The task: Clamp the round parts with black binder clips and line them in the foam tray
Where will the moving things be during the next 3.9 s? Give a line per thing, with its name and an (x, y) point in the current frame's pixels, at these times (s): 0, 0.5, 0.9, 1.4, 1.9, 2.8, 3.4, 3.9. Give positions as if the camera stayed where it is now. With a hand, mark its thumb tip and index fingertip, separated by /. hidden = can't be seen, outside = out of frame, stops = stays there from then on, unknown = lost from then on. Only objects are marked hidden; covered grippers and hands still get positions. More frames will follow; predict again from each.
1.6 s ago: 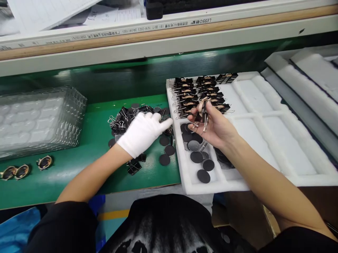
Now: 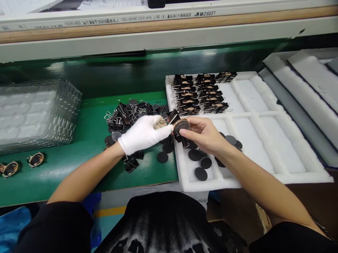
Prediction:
round gold part with black discs and clip: (182, 129) (196, 133) (196, 136) (196, 128) (191, 135) (214, 101) (230, 75) (227, 80)
black binder clip: (173, 117) (183, 137) (184, 140) (184, 127) (183, 136) (203, 103) (221, 78) (219, 80)
left hand: (174, 128)/(163, 132) (180, 145)/(166, 148) (181, 149)/(168, 152) (181, 136)/(175, 133) (184, 134)/(167, 154) (178, 131)/(177, 122) (170, 133)/(170, 129) (168, 133)/(168, 127)
right hand: (180, 131)/(176, 129) (195, 138)/(192, 135) (195, 142)/(191, 139) (195, 129)/(191, 129) (193, 138)/(189, 142) (218, 101)/(211, 96) (230, 79)/(228, 74) (233, 81)/(240, 71)

